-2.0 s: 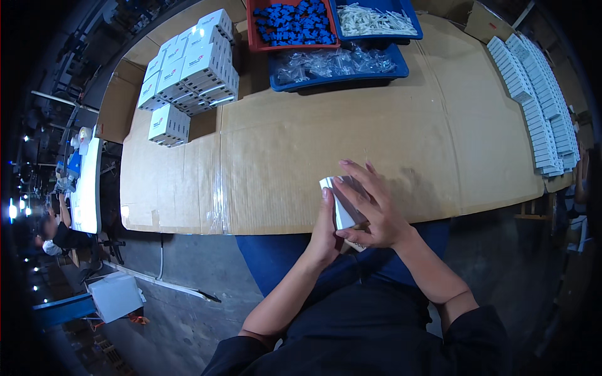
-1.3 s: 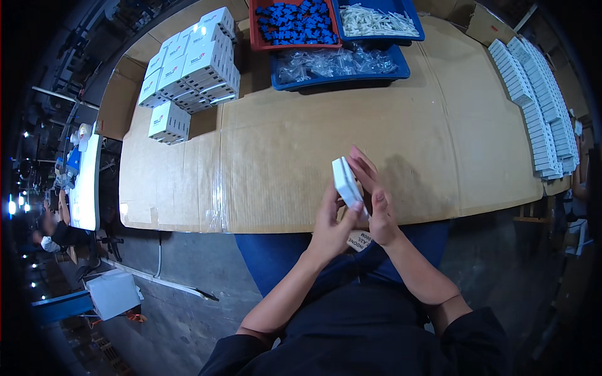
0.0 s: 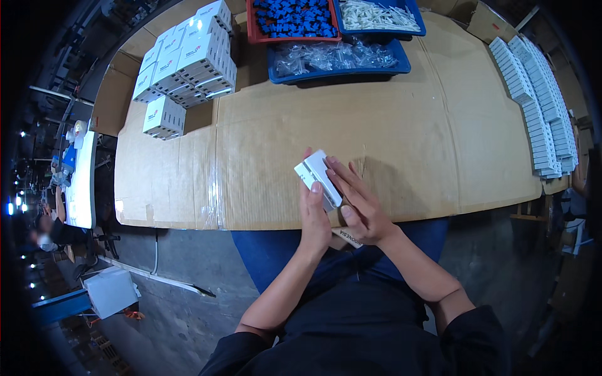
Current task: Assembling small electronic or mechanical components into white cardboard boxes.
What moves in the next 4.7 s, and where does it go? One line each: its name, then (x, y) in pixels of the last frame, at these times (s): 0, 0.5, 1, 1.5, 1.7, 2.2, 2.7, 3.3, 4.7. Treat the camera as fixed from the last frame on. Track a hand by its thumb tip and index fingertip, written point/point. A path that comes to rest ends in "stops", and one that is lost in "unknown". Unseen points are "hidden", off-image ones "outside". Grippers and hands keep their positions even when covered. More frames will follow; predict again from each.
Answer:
white ribbed plastic base plate: (309, 178) (330, 183) (315, 179) (319, 184) (315, 185) (331, 187) (329, 193) (324, 184) (313, 176)
white square cover plate: (324, 178) (339, 181) (327, 183) (330, 187) (328, 187) (337, 184) (334, 190) (333, 183) (331, 182)
left hand: (316, 181)/(308, 155) (325, 199)/(312, 153) (308, 195)/(316, 151) (314, 201)/(319, 157) (311, 202)/(315, 157) (347, 213)/(313, 157) (340, 214)/(319, 169) (338, 210)/(311, 156) (313, 178)/(326, 163)
right hand: (345, 202)/(335, 174) (336, 198)/(339, 167) (330, 209)/(333, 175) (337, 214)/(339, 181) (335, 214)/(337, 182) (336, 192)/(330, 174) (338, 200)/(331, 181) (340, 197)/(334, 172) (343, 207)/(338, 173)

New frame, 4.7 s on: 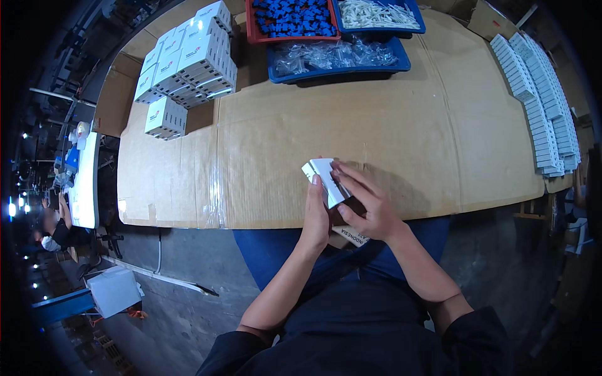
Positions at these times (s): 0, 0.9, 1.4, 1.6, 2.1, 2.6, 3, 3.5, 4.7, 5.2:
white ribbed plastic base plate: (312, 175) (309, 182) (331, 185) (329, 185) (318, 179) (318, 184) (327, 182) (328, 187) (329, 205) (339, 179)
white square cover plate: (330, 181) (322, 182) (338, 181) (338, 183) (329, 184) (330, 185) (333, 181) (334, 184) (342, 209) (402, 139)
left hand: (313, 177)/(326, 162) (311, 184)/(329, 176) (350, 210)/(307, 152) (321, 185)/(316, 153) (312, 192)/(309, 154) (310, 195)/(314, 160) (330, 200)/(301, 158) (335, 212)/(320, 165) (311, 178)/(348, 177) (311, 159)/(349, 155)
right hand: (342, 206)/(338, 171) (338, 201)/(337, 178) (344, 184)/(334, 174) (339, 196)/(338, 169) (330, 209)/(336, 175) (334, 210)/(338, 181) (350, 181)/(328, 177) (334, 194)/(330, 175) (336, 235)/(329, 189) (421, 152)/(411, 111)

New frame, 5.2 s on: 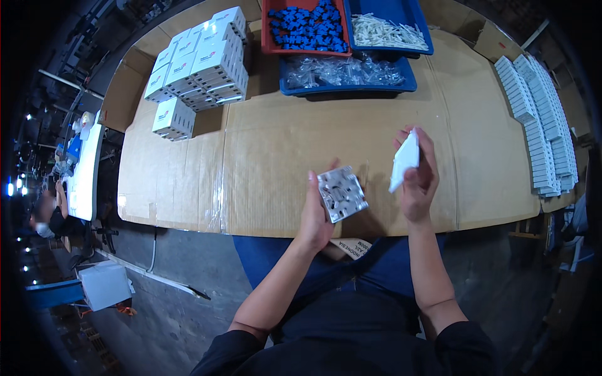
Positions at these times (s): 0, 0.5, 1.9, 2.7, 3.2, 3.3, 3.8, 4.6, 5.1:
white ribbed plastic base plate: (341, 194) (317, 180) (324, 166) stops
white square cover plate: (404, 161) (380, 187) (376, 159) stops
small clear plastic bag: hidden hidden (340, 60) (347, 169) (340, 169) (346, 168) (342, 165) (345, 178) (353, 182)
left hand: (315, 173)/(351, 171) (304, 200)/(308, 180) (314, 189)/(307, 172) (328, 158)/(330, 161) (331, 165)/(322, 166) (351, 176)/(341, 171) (345, 175)/(341, 170) (335, 167)/(341, 166) (358, 197)/(353, 165)
right hand: (421, 173)/(414, 132) (371, 225)/(378, 205) (347, 57)/(348, 56) (368, 159)/(363, 151) (355, 175)/(353, 176) (355, 174)/(353, 175) (355, 177)/(356, 175) (353, 179)/(352, 173) (361, 179)/(355, 175)

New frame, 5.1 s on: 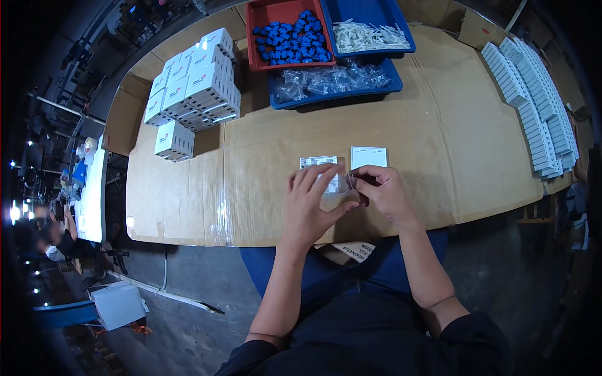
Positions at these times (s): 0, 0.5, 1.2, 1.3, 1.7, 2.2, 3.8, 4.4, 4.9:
small clear plastic bag: (346, 186) (346, 190) (344, 213) (345, 215) (351, 216) (353, 219) (347, 217) (351, 205) (353, 202)
left hand: (352, 200)/(343, 170) (349, 198)/(346, 183) (344, 192)/(356, 199) (345, 195)/(356, 204) (342, 192)/(366, 205) (346, 197)/(370, 211) (343, 198)/(358, 199) (342, 189)/(368, 196) (342, 187)/(369, 194)
right hand: (354, 182)/(348, 179) (361, 183)/(354, 184) (353, 202)/(331, 201) (351, 202)/(328, 191) (381, 73)/(379, 74) (366, 38)/(365, 36) (348, 200)/(341, 201) (377, 114)/(372, 117) (373, 32)/(365, 29)

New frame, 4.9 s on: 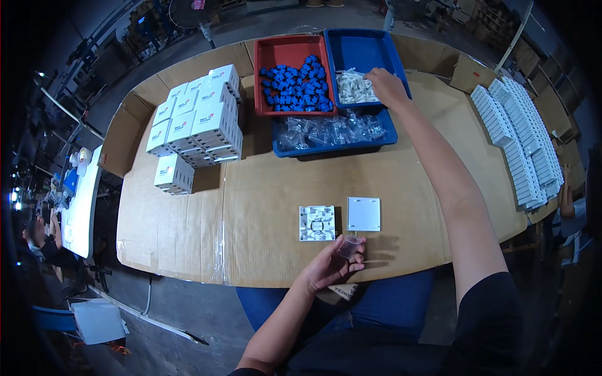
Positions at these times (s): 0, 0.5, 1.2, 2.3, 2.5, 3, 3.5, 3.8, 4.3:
small white plastic piece: hidden hidden (388, 72) (357, 236) (349, 242) hidden hidden hidden hidden
right hand: (375, 81)/(368, 78) (376, 79)/(369, 75) (381, 73)/(381, 68) (364, 235)/(361, 229) (357, 244)/(354, 239) (354, 230)/(341, 231) (367, 175)/(361, 176) (381, 95)/(381, 93) (372, 92)/(371, 92)

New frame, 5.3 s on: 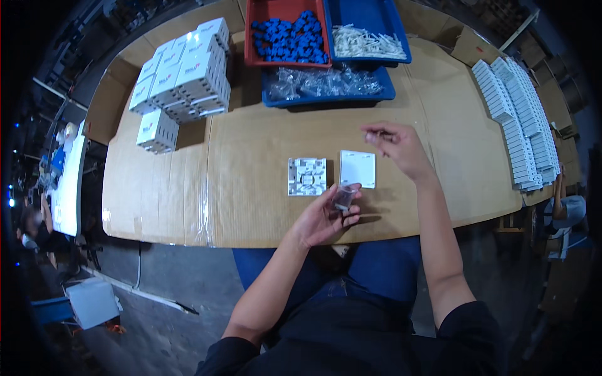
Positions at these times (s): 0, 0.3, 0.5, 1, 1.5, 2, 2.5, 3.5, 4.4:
small white plastic piece: (373, 135) (359, 179) (352, 189) hidden hidden hidden hidden hidden hidden
left hand: (330, 185)/(356, 187) (330, 185)/(353, 190) (331, 187)/(352, 190) (332, 195)/(347, 198) (332, 193)/(348, 195) (330, 188)/(355, 191) (332, 191)/(357, 193) (328, 187)/(351, 189) (339, 196)/(355, 196)
right hand: (369, 135)/(365, 132) (361, 182)/(358, 177) (358, 188)/(357, 184) (347, 203)/(340, 199) (341, 198)/(334, 201) (364, 57)/(362, 57) (354, 31)/(349, 31) (387, 102)/(385, 98) (352, 202)/(346, 205)

